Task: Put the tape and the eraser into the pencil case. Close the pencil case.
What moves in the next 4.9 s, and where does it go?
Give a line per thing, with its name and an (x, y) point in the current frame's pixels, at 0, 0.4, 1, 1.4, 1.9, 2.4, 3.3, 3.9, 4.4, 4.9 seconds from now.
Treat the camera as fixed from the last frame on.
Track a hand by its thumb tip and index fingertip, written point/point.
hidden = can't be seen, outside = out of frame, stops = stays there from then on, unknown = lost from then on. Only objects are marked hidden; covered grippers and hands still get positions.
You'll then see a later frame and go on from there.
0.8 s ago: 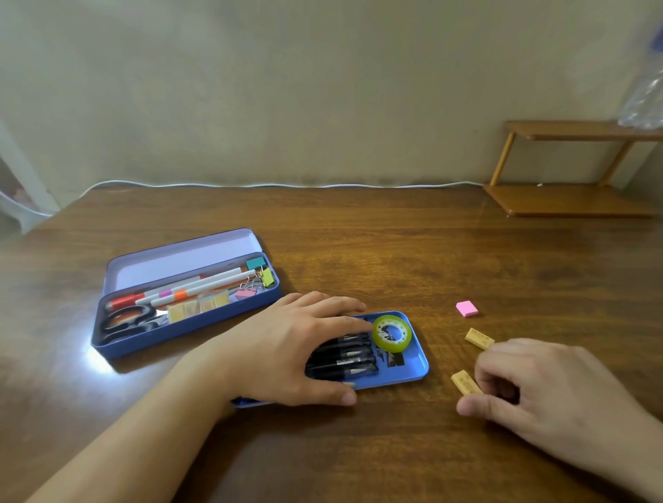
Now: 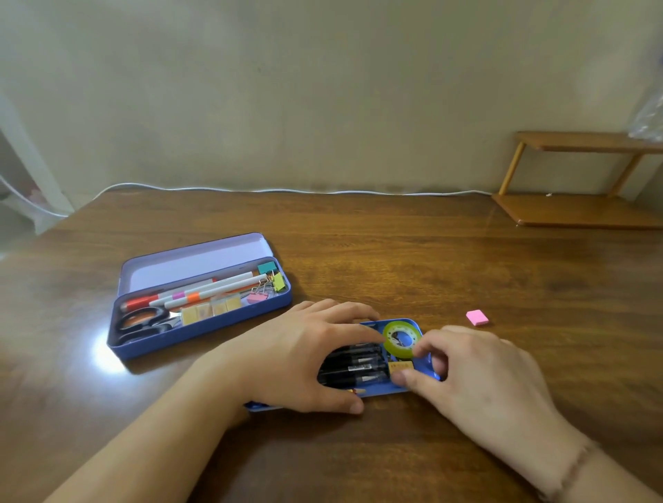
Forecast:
yellow eraser: hidden hidden (434, 379) (423, 361) (424, 371) stops
pink eraser: (477, 317) (477, 317) (477, 317) (477, 317) (477, 317) (477, 317) (407, 383) hidden hidden (416, 381)
left hand: (370, 404)/(395, 331) (387, 440)/(418, 361) (388, 435)/(412, 368) (387, 438)/(412, 369) (387, 437)/(418, 363) (390, 438)/(417, 363) (381, 409)/(400, 335) (377, 403)/(402, 337) (377, 404)/(401, 332) (282, 418)/(311, 305)
right hand: (382, 365)/(408, 351) (465, 354)/(465, 349) (416, 361)/(414, 362) (415, 355)/(412, 351) (419, 362)/(415, 361) (471, 327)/(470, 296) (404, 368)/(394, 369) (397, 384)/(400, 387) (406, 373)/(400, 352) (402, 415)/(373, 297)

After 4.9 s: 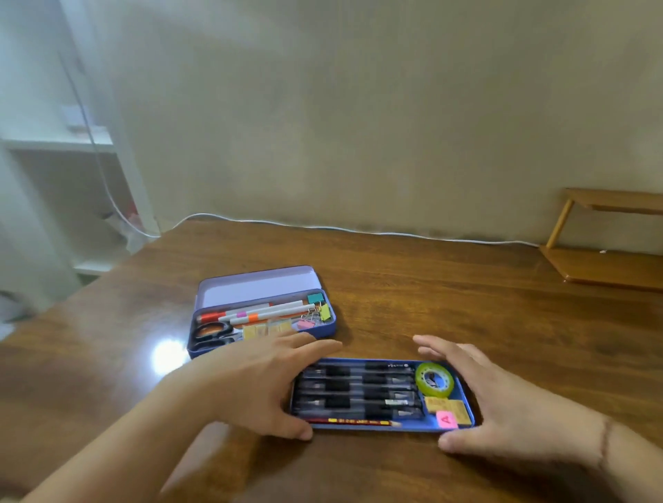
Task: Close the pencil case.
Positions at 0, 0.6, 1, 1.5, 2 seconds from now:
yellow eraser: (436, 404) (351, 330) (312, 310) stops
yellow eraser: (459, 412) (367, 329) (326, 309) stops
pink eraser: (446, 419) (355, 339) (317, 316) stops
blue tray of pens: (378, 394) (298, 328) (267, 313) stops
left hand: (322, 434)/(354, 336) (225, 372)/(240, 289) (204, 350)/(212, 281) (204, 349)/(208, 275) (157, 257)/(180, 262)
right hand: (431, 449)/(411, 336) (342, 357)/(325, 272) (306, 329)/(293, 261) (303, 329)/(289, 266) (323, 236)/(322, 242)

